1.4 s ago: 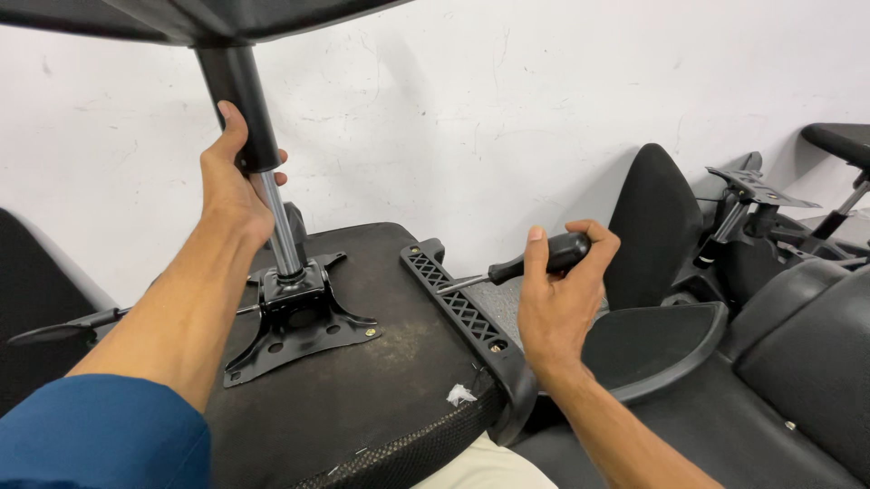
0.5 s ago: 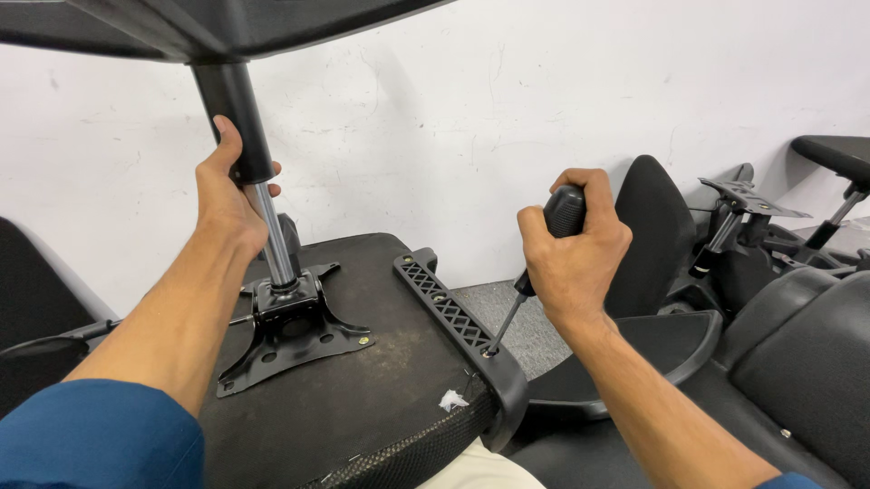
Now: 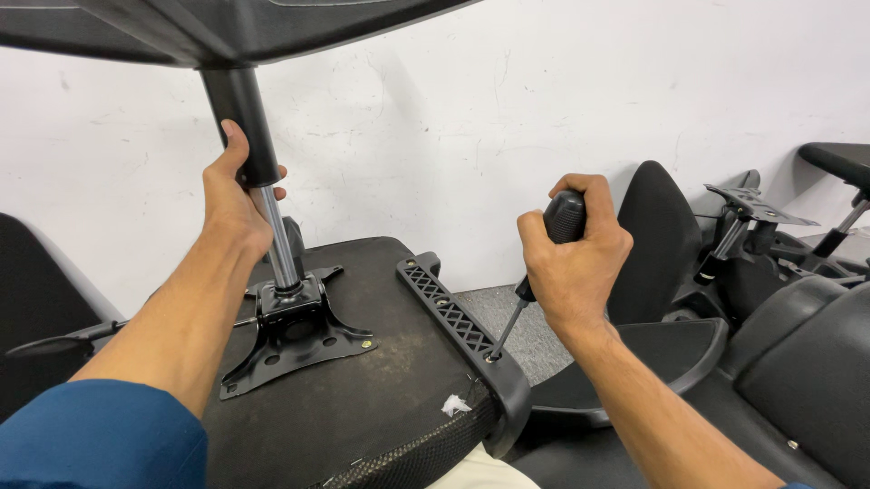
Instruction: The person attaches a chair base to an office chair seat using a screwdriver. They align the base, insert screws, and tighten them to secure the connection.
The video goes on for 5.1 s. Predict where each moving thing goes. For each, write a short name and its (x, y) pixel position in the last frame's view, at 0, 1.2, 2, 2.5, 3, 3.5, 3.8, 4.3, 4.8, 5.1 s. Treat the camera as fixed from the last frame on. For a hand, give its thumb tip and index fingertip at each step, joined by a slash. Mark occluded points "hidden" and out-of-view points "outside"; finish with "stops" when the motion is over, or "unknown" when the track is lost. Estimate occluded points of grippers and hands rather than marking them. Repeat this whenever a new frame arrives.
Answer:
black-handled screwdriver: (536, 274) (506, 251) (505, 260) (489, 261) (495, 259) (484, 265) (494, 263) stops
right hand: (538, 213)/(554, 199) (478, 201)/(506, 164) (509, 160)/(500, 213) (491, 167)/(477, 229) (512, 162)/(482, 208) (473, 164)/(463, 220) (513, 161)/(479, 211) (488, 160)/(462, 212) (496, 167)/(481, 220) (491, 163)/(467, 211)

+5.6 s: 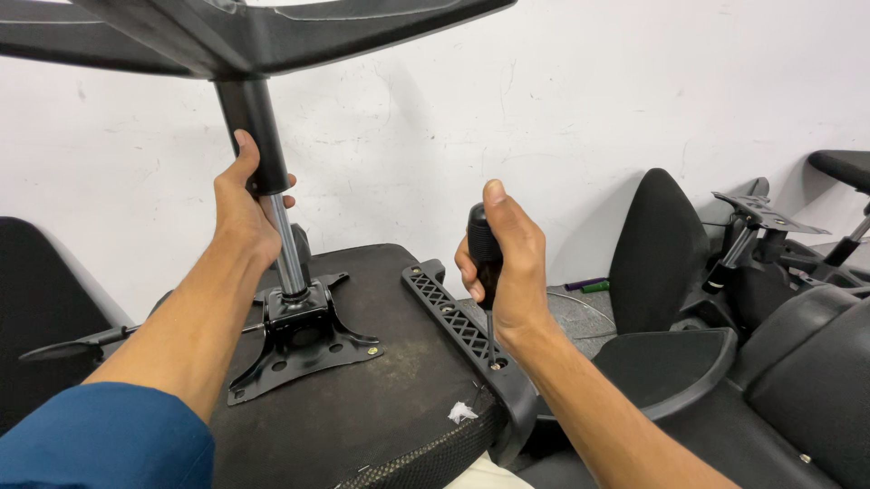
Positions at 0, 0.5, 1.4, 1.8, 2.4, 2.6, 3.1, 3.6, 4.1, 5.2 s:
black-handled screwdriver: (487, 278) (492, 271) (515, 272) (511, 274) (492, 275) (503, 269) stops
right hand: (495, 187)/(478, 240) (500, 175)/(474, 221) (514, 176)/(504, 220) (524, 171)/(507, 225) (484, 180)/(472, 219) (512, 174)/(483, 211) (523, 171)/(501, 230) (527, 170)/(495, 208) (511, 175)/(500, 219) (506, 167)/(491, 212)

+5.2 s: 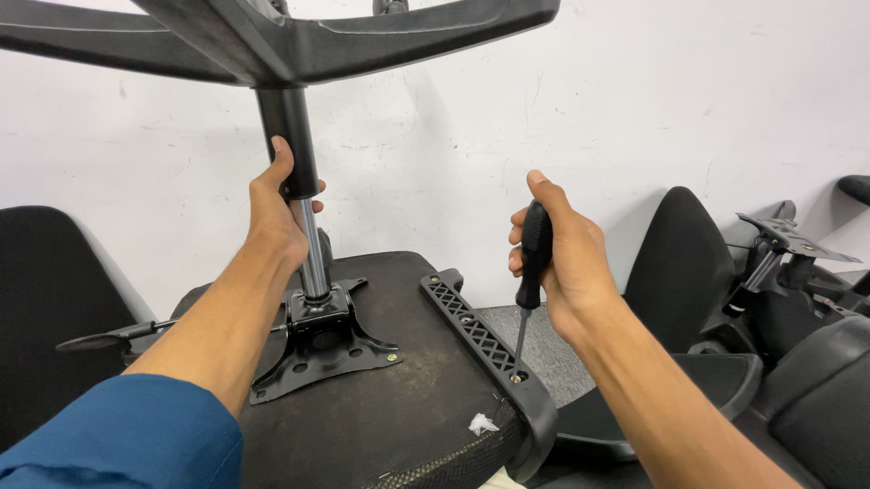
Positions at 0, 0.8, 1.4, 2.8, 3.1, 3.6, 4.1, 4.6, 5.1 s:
right hand: (538, 179)/(519, 222) (530, 178)/(509, 221) (528, 181)/(530, 221) (539, 171)/(537, 213) (532, 171)/(532, 213) (553, 177)/(521, 211) (559, 177)/(526, 214) (537, 176)/(509, 221) (534, 182)/(507, 223)

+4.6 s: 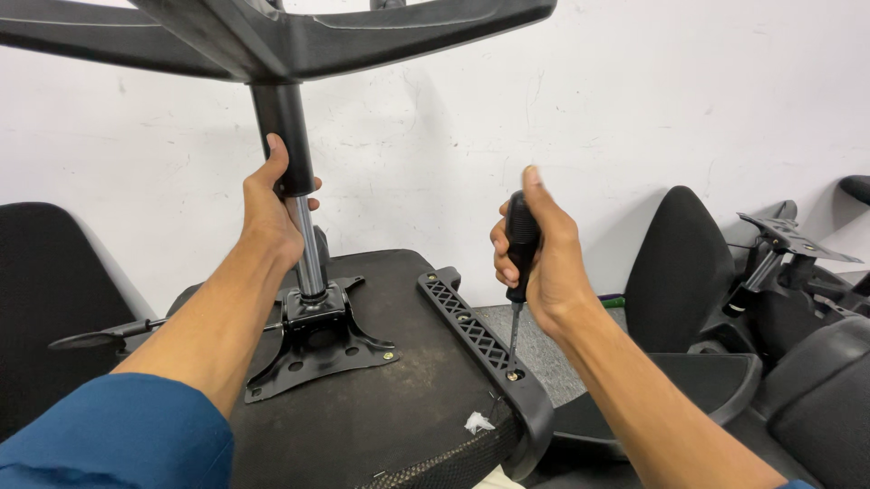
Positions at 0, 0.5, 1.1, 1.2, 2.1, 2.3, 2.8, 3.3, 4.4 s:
right hand: (535, 174)/(507, 219) (532, 181)/(505, 221) (532, 174)/(494, 217) (535, 169)/(503, 233) (494, 182)/(489, 227) (496, 185)/(477, 229) (538, 180)/(503, 217) (522, 176)/(488, 220) (540, 179)/(519, 214)

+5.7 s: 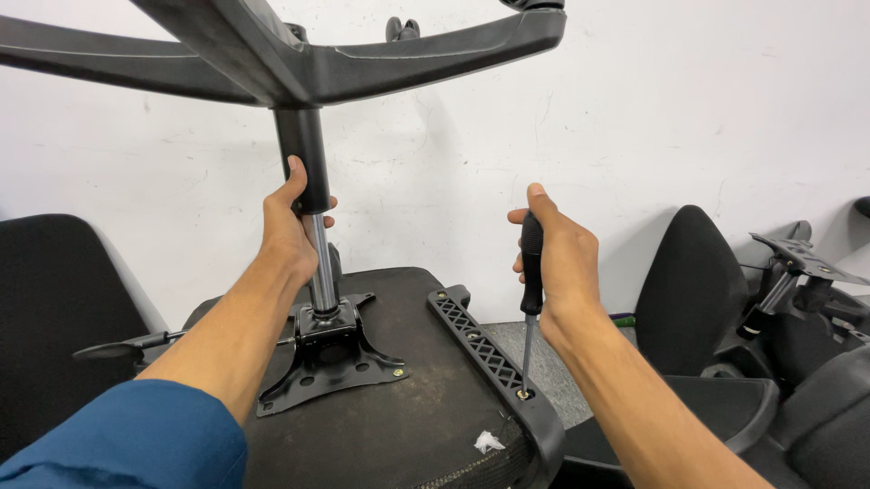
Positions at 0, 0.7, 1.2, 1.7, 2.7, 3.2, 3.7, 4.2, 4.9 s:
right hand: (537, 193)/(510, 227) (551, 201)/(516, 231) (535, 195)/(507, 231) (560, 185)/(529, 242) (523, 197)/(521, 235) (552, 193)/(521, 230) (563, 187)/(552, 228) (554, 191)/(497, 227) (554, 190)/(522, 229)

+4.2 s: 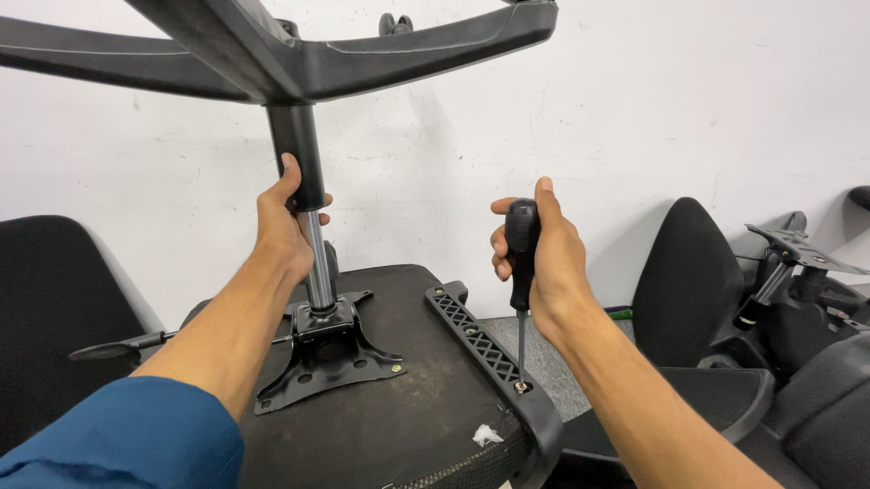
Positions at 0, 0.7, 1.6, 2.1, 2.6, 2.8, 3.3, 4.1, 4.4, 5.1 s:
black-handled screwdriver: (521, 284) (526, 281) (535, 282) (531, 281) (531, 283) (533, 283) (551, 274) (571, 348) (569, 353) (574, 355)
right hand: (548, 183)/(492, 221) (549, 183)/(518, 223) (571, 192)/(530, 225) (544, 196)/(527, 224) (547, 191)/(534, 237) (558, 190)/(525, 231) (495, 211)/(510, 235) (519, 386)/(524, 375) (524, 388)/(520, 381) (529, 389)/(524, 380)

